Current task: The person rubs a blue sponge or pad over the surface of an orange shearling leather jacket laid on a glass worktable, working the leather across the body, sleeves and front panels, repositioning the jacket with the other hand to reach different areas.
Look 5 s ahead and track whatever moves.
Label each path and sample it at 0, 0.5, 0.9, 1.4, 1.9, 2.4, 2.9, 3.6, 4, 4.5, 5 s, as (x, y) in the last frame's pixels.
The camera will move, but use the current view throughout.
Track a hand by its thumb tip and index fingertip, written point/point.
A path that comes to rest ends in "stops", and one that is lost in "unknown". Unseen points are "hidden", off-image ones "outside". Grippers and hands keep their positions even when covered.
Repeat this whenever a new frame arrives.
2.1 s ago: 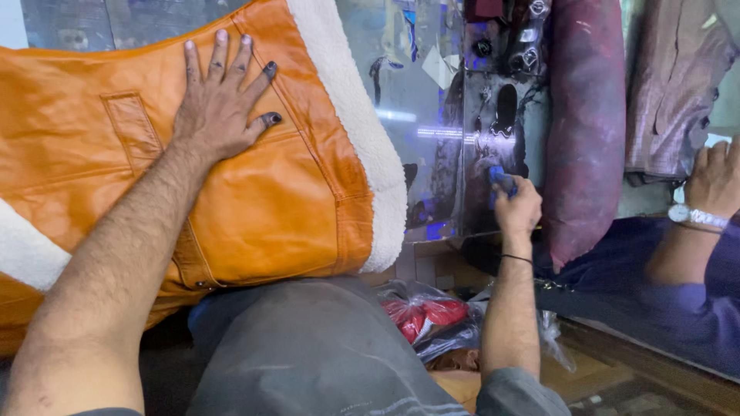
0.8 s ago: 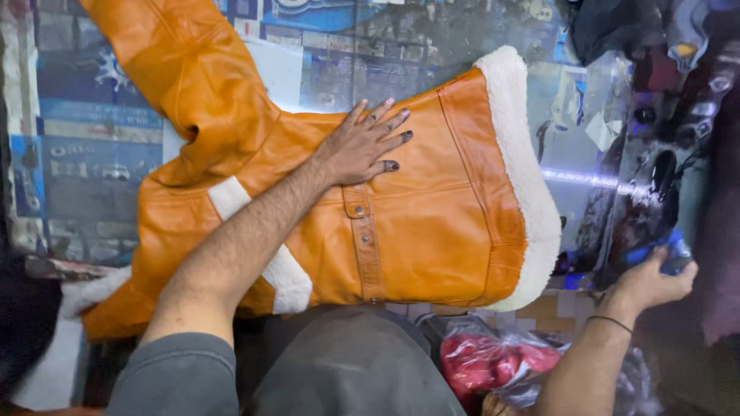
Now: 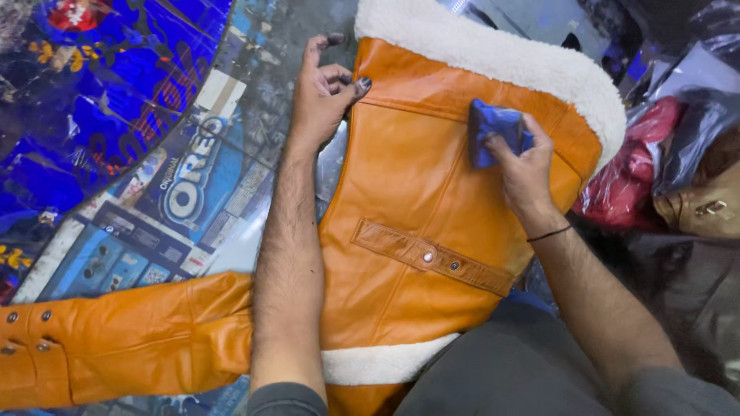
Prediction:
blue sponge pad: (495, 131) (404, 192) (391, 153) (371, 175) (396, 178) (361, 140) (396, 179) (376, 137) (363, 146) (337, 258) (375, 177)
left hand: (365, 83)/(339, 39) (363, 80)/(311, 18) (363, 77)/(310, 19) (364, 77)/(308, 21) (360, 78)/(303, 21) (362, 77)/(306, 21) (370, 77)/(314, 26) (338, 247)/(316, 235) (324, 285)/(296, 285) (336, 286)/(313, 294) (331, 285)/(311, 295)
right hand: (485, 141)/(494, 120) (437, 193)/(414, 179) (421, 159)/(400, 147) (402, 178)/(382, 169) (419, 178)/(405, 172) (387, 146)/(373, 136) (431, 174)/(407, 160) (397, 127)/(385, 130) (358, 152)/(349, 153) (361, 242)/(338, 244) (390, 160)/(375, 165)

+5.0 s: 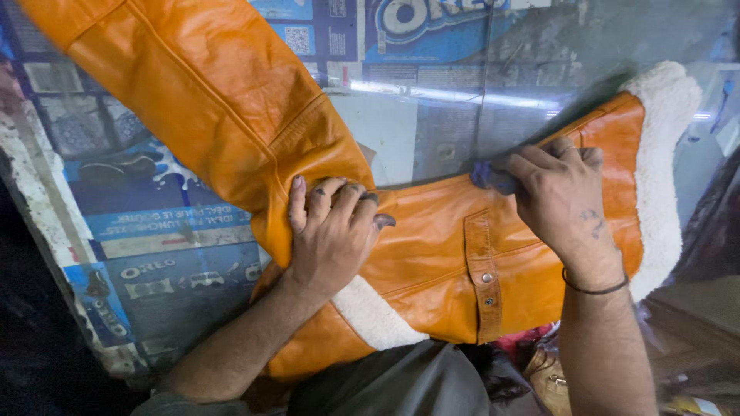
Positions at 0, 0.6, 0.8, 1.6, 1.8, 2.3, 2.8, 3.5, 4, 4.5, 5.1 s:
orange shearling leather jacket: (483, 263) (484, 267) (484, 263) (477, 259) (470, 256) (457, 246) (441, 236) (441, 223) (452, 220) (466, 223) (471, 234)
blue sponge pad: (491, 177) (495, 186) (494, 178) (456, 188) (524, 156) (546, 133) (550, 173) (474, 193) (469, 202) (484, 195) (500, 219)
left hand: (386, 215)/(365, 207) (377, 195)/(380, 176) (381, 181)/(380, 161) (358, 175)/(348, 148) (348, 168)/(346, 141) (419, 215)/(412, 182) (415, 201)/(402, 163) (407, 145)/(395, 140) (448, 105)/(444, 94) (481, 106)/(467, 96) (469, 121)/(462, 113)
right hand: (520, 180)/(506, 170) (529, 200)/(512, 179) (501, 188)/(490, 172) (471, 209)/(467, 198) (543, 176)/(528, 166) (538, 161)/(535, 152) (554, 188)/(544, 182) (505, 179)/(492, 170) (478, 211)/(466, 204) (480, 213)/(475, 201) (529, 228)/(503, 218)

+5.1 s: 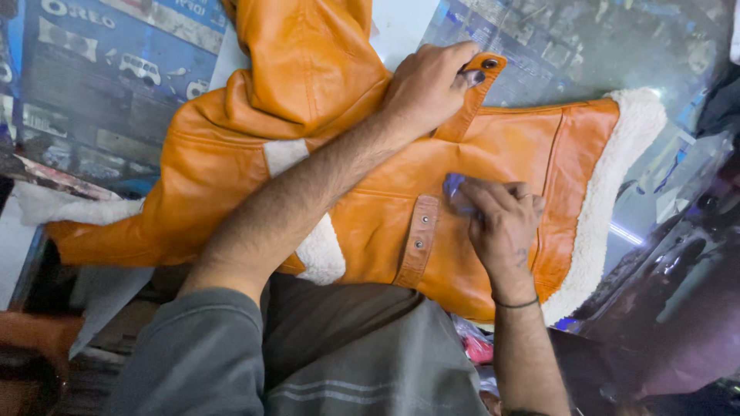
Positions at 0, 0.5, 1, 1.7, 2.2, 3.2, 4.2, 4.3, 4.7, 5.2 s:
orange shearling leather jacket: (428, 192) (428, 194) (409, 193) (364, 162) (367, 158) (386, 160) (408, 167) (411, 169) (416, 182) (423, 193)
blue sponge pad: (459, 192) (505, 169) (527, 217) (652, 279) (624, 287) (632, 287) (665, 315) (628, 297) (617, 269) (497, 194)
left hand: (471, 75)/(468, 62) (450, 87)/(447, 77) (401, 88)/(400, 81) (347, 136)/(349, 118) (349, 118)/(347, 105) (365, 120)/(373, 115) (404, 121)/(407, 110) (408, 126)/(411, 110) (431, 191)/(447, 125) (428, 208)/(451, 139)
right hand: (481, 212)/(463, 189) (486, 178)/(492, 166) (529, 236)/(533, 218) (644, 278)/(665, 281) (618, 281)/(636, 280) (631, 291)/(643, 281) (636, 305)/(657, 301) (636, 303)/(653, 302) (603, 264)/(638, 260) (480, 207)/(479, 198)

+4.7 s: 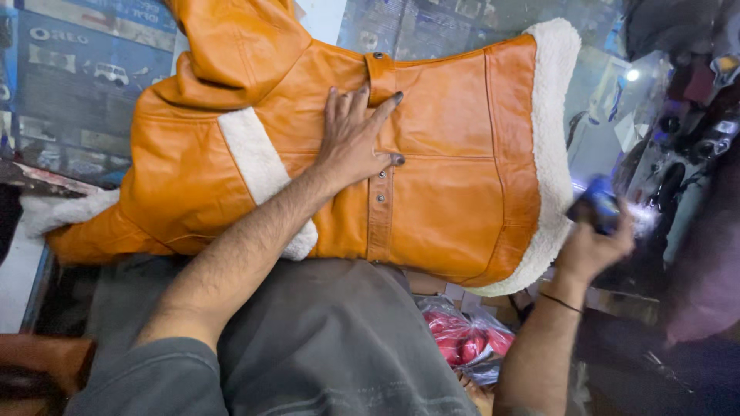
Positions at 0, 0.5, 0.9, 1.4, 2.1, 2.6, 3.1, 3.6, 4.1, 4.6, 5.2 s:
orange shearling leather jacket: (380, 155) (388, 162) (389, 162) (389, 161) (390, 163) (390, 161) (392, 160) (396, 167) (395, 166) (406, 169) (395, 168)
blue sponge pad: (598, 205) (455, 147) (498, 162) (456, 143) (516, 93) (496, 84) (506, 125) (376, 143) (366, 145) (413, 132) (445, 43)
left hand: (397, 162)/(395, 95) (397, 177)/(400, 105) (397, 170)/(396, 106) (378, 117)/(394, 88) (375, 127)/(391, 94) (389, 120)/(393, 95) (394, 106)/(399, 92) (397, 89)/(408, 76) (382, 88)/(413, 88) (408, 92)/(431, 78) (378, 23)/(422, 53)
right hand: (584, 203)/(615, 191) (443, 164)/(439, 154) (478, 171)/(480, 160) (449, 152)/(448, 141) (496, 110)/(512, 87) (492, 93)/(511, 74) (495, 120)/(511, 116) (396, 159)/(382, 139) (389, 159)/(376, 140) (416, 147)/(414, 120) (456, 59)/(450, 35)

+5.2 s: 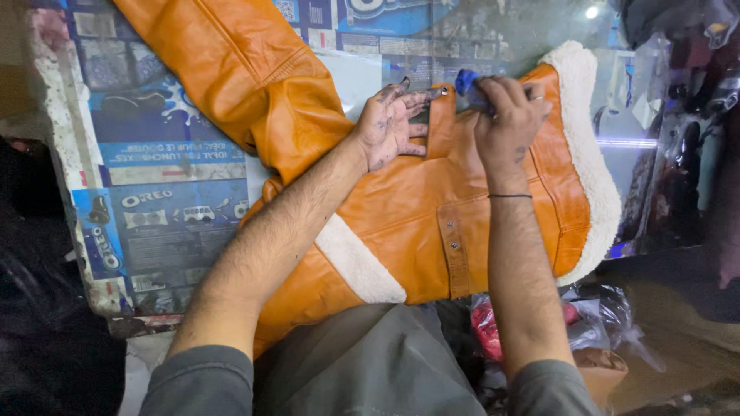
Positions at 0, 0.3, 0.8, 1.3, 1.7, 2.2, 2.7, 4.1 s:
orange shearling leather jacket: (446, 206) (447, 204) (445, 206) (446, 212) (412, 211) (442, 211) stops
blue sponge pad: (471, 89) (477, 127) (438, 165) (464, 183) (400, 159) (370, 159) (377, 208) (381, 155)
left hand: (400, 83)/(443, 95) (409, 96)/(447, 102) (385, 147)/(398, 123) (372, 145)/(368, 126) (345, 139)/(360, 106) (343, 132)/(352, 87) (337, 131)/(354, 92) (321, 194)/(323, 152)
right hand: (483, 99)/(476, 82) (489, 146)/(490, 127) (440, 170)/(441, 159) (456, 192)/(463, 173) (410, 160)/(421, 144) (379, 158)/(382, 141) (389, 204)/(391, 186) (390, 176)/(373, 155)

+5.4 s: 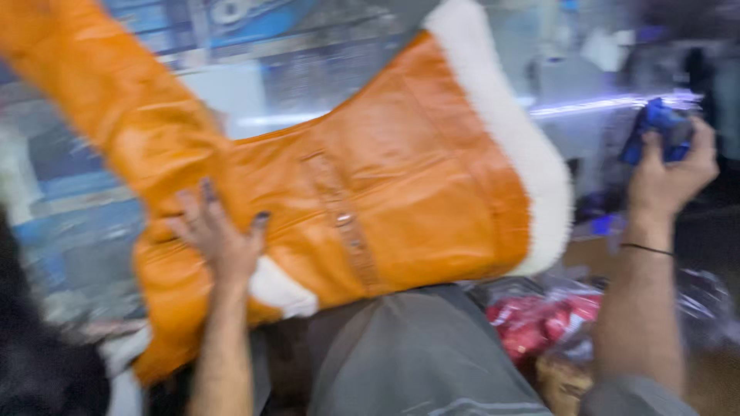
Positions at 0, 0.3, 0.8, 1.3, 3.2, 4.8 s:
orange shearling leather jacket: (338, 206) (309, 207) (302, 213) (301, 212) (321, 203) (355, 194)
blue sponge pad: (657, 131) (677, 166) (715, 121) (694, 141) (671, 149) (590, 137)
left hand: (268, 216)/(208, 185) (240, 219)/(205, 214) (233, 214)/(229, 217) (232, 218)/(230, 224) (241, 210)/(200, 187) (274, 214)/(206, 185)
right hand: (648, 145)/(678, 124) (676, 163)/(701, 154) (711, 116)/(732, 106) (683, 146)/(702, 134) (692, 161)/(688, 146) (543, 145)/(563, 120)

